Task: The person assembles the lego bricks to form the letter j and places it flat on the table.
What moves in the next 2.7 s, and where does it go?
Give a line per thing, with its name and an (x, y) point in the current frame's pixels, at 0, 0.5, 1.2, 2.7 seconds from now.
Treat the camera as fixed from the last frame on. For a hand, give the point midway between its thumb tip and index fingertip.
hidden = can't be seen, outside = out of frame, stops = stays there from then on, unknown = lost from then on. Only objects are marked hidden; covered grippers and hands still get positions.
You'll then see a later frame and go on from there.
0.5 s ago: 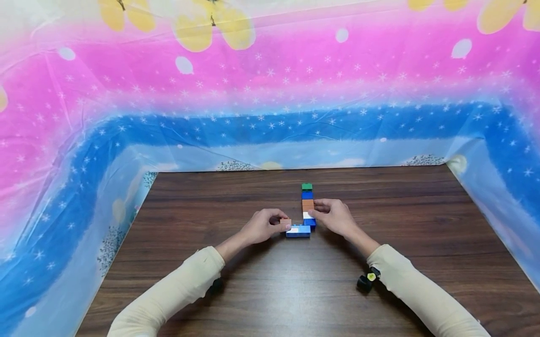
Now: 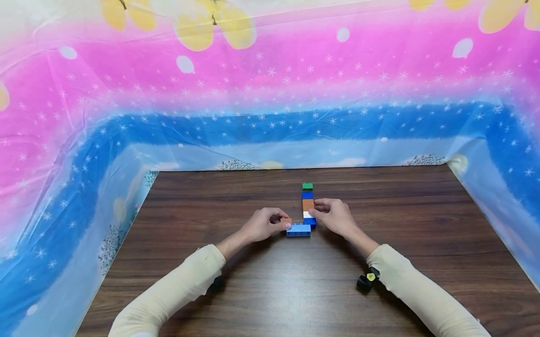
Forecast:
right hand: (305, 204) (305, 203) (313, 190) unknown

